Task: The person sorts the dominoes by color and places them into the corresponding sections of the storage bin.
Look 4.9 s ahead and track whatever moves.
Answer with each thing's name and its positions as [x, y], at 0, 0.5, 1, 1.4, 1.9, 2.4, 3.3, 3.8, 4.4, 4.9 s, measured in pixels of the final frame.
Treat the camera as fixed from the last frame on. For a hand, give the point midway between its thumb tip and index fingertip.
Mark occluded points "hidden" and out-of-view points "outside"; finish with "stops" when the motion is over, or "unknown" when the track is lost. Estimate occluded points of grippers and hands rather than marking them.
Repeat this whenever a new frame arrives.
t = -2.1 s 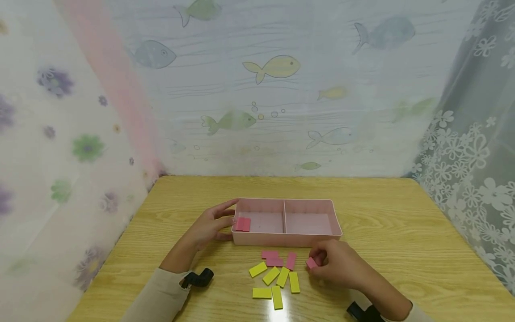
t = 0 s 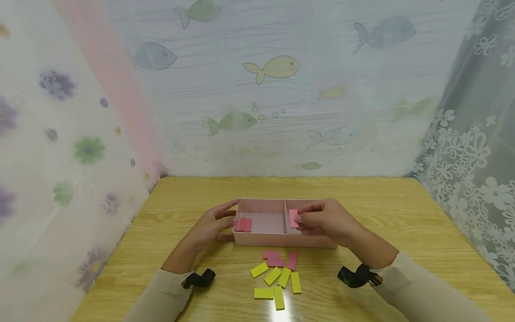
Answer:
pink domino: [294, 218] [288, 206] [280, 200] [271, 202] [266, 206] [262, 211] [259, 215] [259, 220] [257, 224] [258, 225]
right hand: [295, 216] [289, 204] [278, 198] [270, 199] [264, 204] [261, 209] [257, 212] [257, 213] [253, 215] [251, 214]

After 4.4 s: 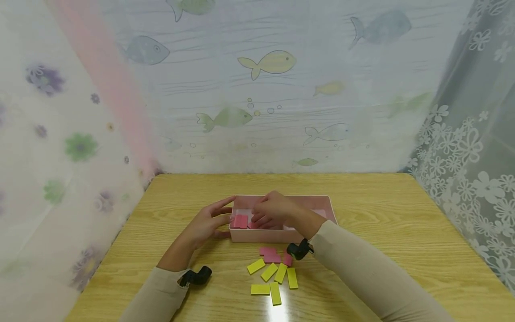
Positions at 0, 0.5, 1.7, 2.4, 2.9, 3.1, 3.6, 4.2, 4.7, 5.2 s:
right hand: [249, 212] [248, 211] [243, 211] [243, 213] [253, 205] [259, 204] [276, 204] [293, 215] [294, 235] [287, 250]

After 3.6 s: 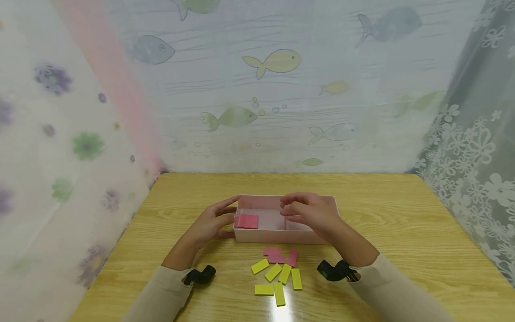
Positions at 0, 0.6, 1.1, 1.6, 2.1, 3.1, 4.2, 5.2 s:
pink domino: [293, 258] [293, 258] [293, 258] [293, 258] [293, 259] [304, 259] [305, 261] [307, 266]
right hand: [280, 204] [298, 215] [299, 235] [292, 250] [293, 255] [301, 252] [303, 259] [301, 266]

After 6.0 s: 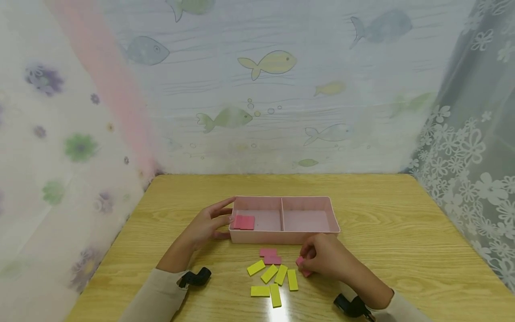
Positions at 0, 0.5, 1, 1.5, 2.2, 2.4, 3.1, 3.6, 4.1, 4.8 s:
pink domino: [303, 266] [303, 263] [300, 259] [299, 248] [291, 229] [288, 225] [273, 213] [266, 210] [263, 213] [259, 215]
right hand: [297, 262] [297, 257] [297, 253] [298, 242] [290, 226] [286, 222] [269, 210] [262, 207] [259, 210] [257, 213]

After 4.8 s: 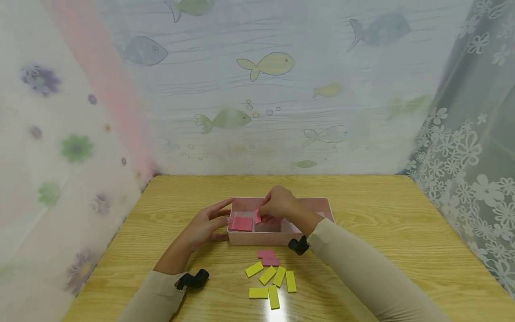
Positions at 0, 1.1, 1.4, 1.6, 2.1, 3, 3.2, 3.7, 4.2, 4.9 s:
right hand: [256, 214] [255, 214] [255, 214] [255, 214] [255, 214] [251, 205] [246, 208] [242, 208] [243, 209] [259, 206]

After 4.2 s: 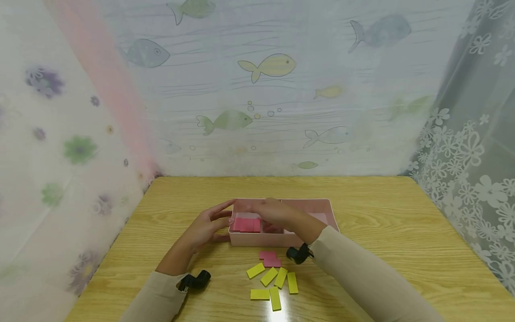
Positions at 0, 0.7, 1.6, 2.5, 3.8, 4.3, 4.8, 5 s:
pink domino: [268, 256] [268, 256] [268, 256] [268, 255] [290, 261] [298, 268] stops
right hand: [244, 210] [261, 207] [280, 239] [272, 262] [289, 261] [296, 266] stops

